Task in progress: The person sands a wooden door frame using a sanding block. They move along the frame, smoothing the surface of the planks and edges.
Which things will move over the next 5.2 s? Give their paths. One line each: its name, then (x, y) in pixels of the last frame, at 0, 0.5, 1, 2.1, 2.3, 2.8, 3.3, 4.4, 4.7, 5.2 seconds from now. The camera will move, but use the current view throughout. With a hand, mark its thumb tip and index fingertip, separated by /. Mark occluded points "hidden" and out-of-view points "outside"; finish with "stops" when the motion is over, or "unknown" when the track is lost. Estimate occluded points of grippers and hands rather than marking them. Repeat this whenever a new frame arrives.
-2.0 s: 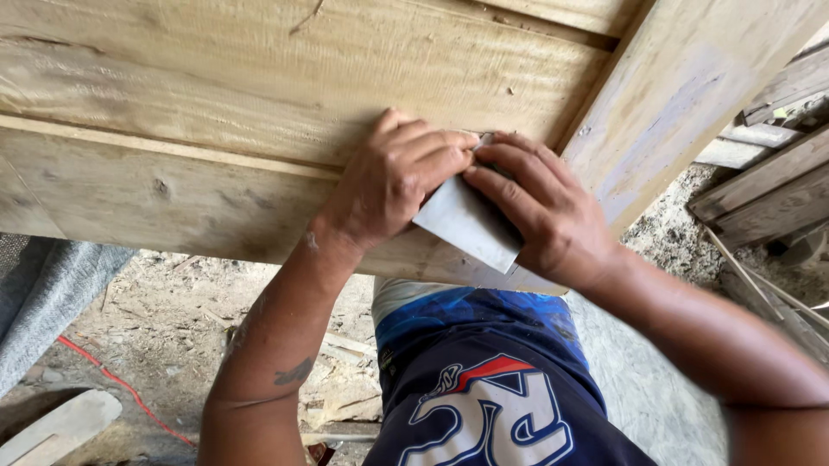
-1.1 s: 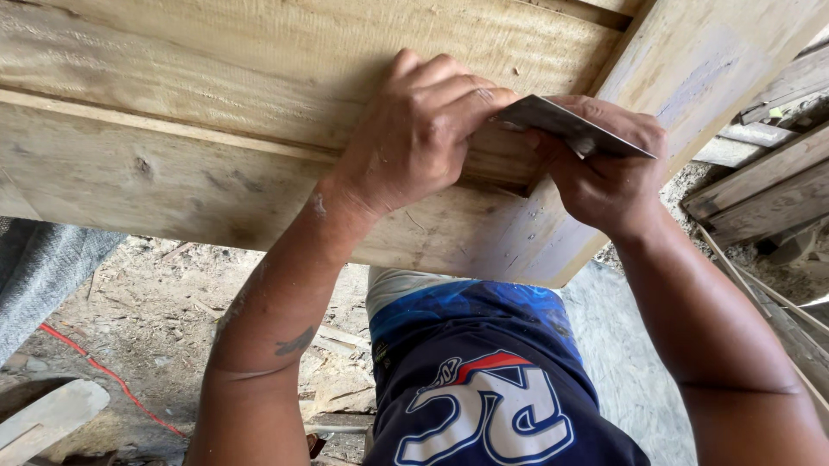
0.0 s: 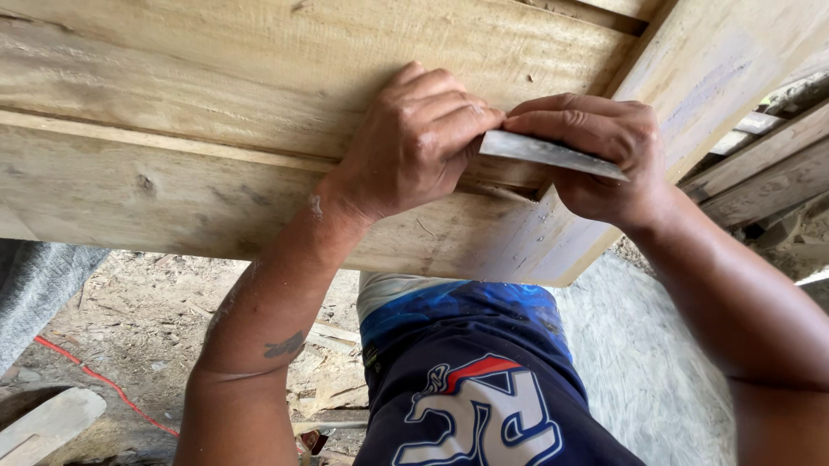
thin rectangular metal scraper: (551, 153) (454, 207) (543, 229) (489, 216) (477, 212) (449, 191) (624, 142) (570, 156) (552, 146) (494, 153)
left hand: (489, 130)/(500, 118) (459, 162)/(471, 133) (491, 199)/(519, 178) (480, 167)/(493, 140) (464, 165)/(481, 140) (435, 148)/(455, 127) (476, 141)/(487, 109) (482, 145)/(500, 111) (496, 110)/(494, 117) (442, 135)/(464, 118)
right hand: (538, 138)/(516, 121) (486, 183)/(475, 143) (541, 212)/(539, 182) (500, 184)/(498, 150) (489, 182)/(487, 144) (474, 174)/(471, 126) (571, 150)/(571, 129) (537, 133)/(527, 121) (519, 130)/(508, 113) (476, 162)/(480, 112)

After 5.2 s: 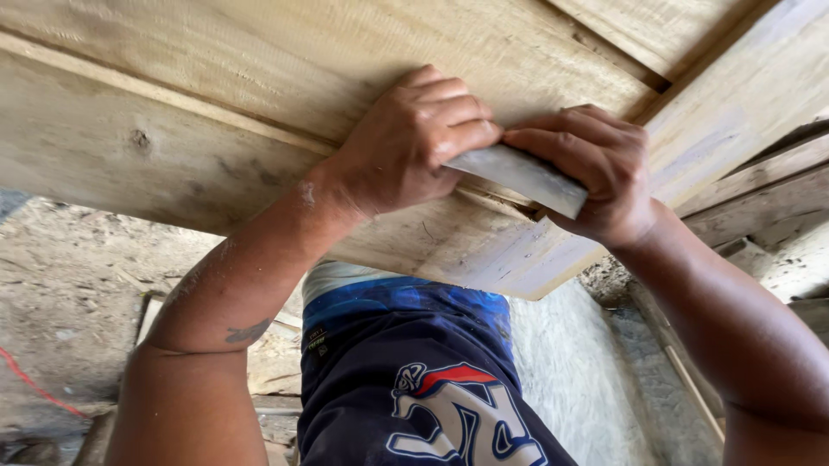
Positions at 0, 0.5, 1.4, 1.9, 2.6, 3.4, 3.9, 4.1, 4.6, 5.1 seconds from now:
thin rectangular metal scraper: (518, 177) (463, 129) (611, 137) (582, 141) (740, 33) outside outside outside outside outside
left hand: (469, 151)/(494, 139) (452, 159)/(443, 143) (513, 176)/(504, 180) (320, 289)/(328, 267) (330, 97)/outside outside outside outside (106, 3)/outside (100, 38)/outside
right hand: (500, 182)/(513, 137) (503, 132)/(493, 136) (570, 157)/(574, 141) (557, 156)/(559, 148) (725, 66)/(718, 59) outside outside outside outside outside

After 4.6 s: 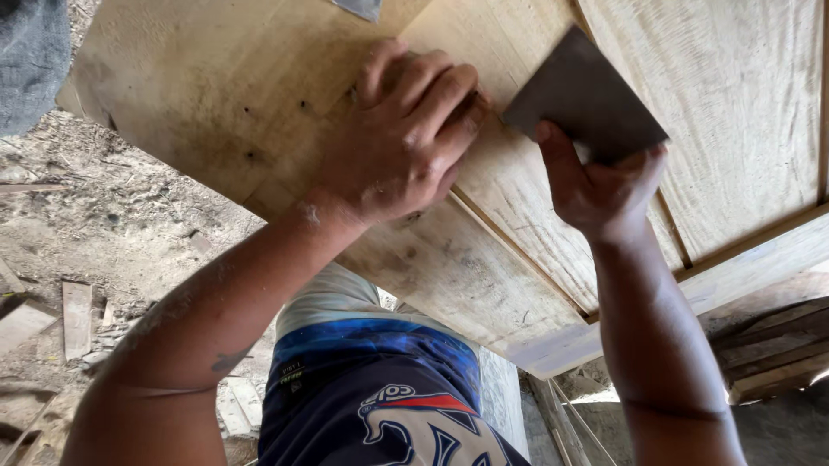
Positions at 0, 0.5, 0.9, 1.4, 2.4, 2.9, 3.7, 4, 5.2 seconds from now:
thin rectangular metal scraper: (586, 100) (573, 122) (623, 201) (520, 211) (593, 140) (586, 145) (568, 157) (572, 179) (521, 224)
left hand: (467, 135)/(469, 104) (442, 149)/(468, 119) (470, 150)/(464, 119) (501, 203)/(498, 151) (482, 163)/(508, 123) (477, 169)/(509, 118) (474, 175)/(507, 129) (487, 181)/(510, 138) (512, 194)/(524, 154)
right hand: (548, 127)/(561, 120) (543, 140)/(549, 138) (579, 183)/(598, 171) (507, 189)/(523, 167) (550, 151)/(565, 138) (546, 150)/(554, 140) (547, 161)/(549, 161) (547, 167)/(547, 157) (509, 208)/(526, 174)

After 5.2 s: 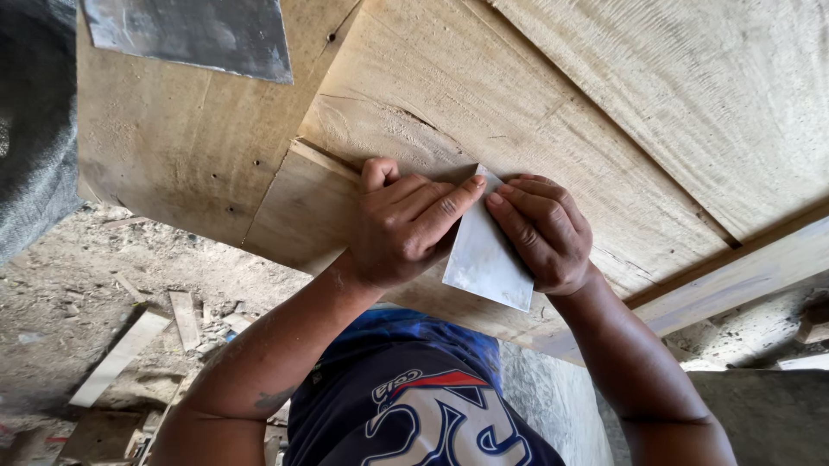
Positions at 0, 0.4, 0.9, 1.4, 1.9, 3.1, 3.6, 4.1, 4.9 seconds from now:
thin rectangular metal scraper: (488, 246) (481, 243) (466, 241) (477, 274) (601, 163) (443, 47) (419, 58) (448, 67) (433, 193)
left hand: (476, 217)/(481, 176) (455, 204)/(474, 175) (455, 205)/(468, 168) (438, 217)/(434, 163) (440, 180)/(436, 178) (274, 92)/(295, 48) (312, 97)/(301, 72) (355, 71)/(352, 59) (368, 133)/(364, 104)
right hand: (481, 227)/(488, 195) (484, 226)/(483, 190) (473, 214)/(475, 184) (468, 234)/(473, 219) (549, 189)/(579, 160) (408, 89)/(411, 60) (411, 74)/(405, 75) (424, 95)/(418, 94) (416, 176)/(412, 141)

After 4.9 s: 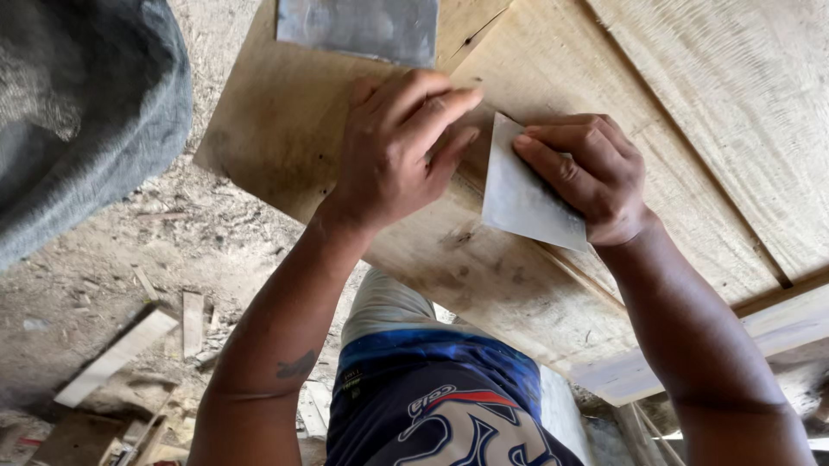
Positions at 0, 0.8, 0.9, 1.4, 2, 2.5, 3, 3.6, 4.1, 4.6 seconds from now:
thin rectangular metal scraper: (528, 188) (513, 190) (503, 192) (480, 188) (489, 184) (481, 186) (455, 180) (564, 106) (560, 120) (539, 132)
left hand: (473, 128)/(478, 100) (477, 142)/(496, 134) (470, 143)/(492, 135) (448, 144)/(475, 130) (454, 138)/(486, 122) (448, 133)/(477, 120) (457, 125)/(467, 109) (307, 73)/(286, 22) (287, 71)/(252, 23) (285, 67)/(253, 18)
right hand: (511, 172)/(519, 137) (508, 146)/(507, 114) (503, 146)/(508, 115) (502, 148)/(505, 112) (507, 152)/(512, 116) (498, 149)/(501, 108) (476, 144)/(482, 90) (501, 94)/(506, 96) (498, 95)/(503, 99) (498, 93)/(499, 95)

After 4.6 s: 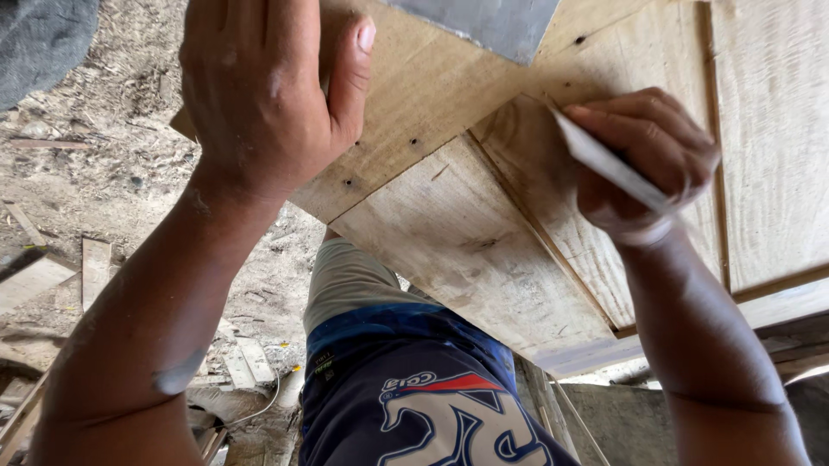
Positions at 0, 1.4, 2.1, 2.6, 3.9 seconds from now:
thin rectangular metal scraper: (615, 166) (606, 199) (616, 163) (602, 171) (631, 163)
left hand: (346, 38)/outside (352, 36)/outside (345, 31)/outside (346, 26)/outside (360, 3)/outside
right hand: (579, 113)/(577, 113) (562, 176)/(556, 170) (568, 116)/(573, 116) (559, 133)/(567, 119) (587, 166)/(582, 143)

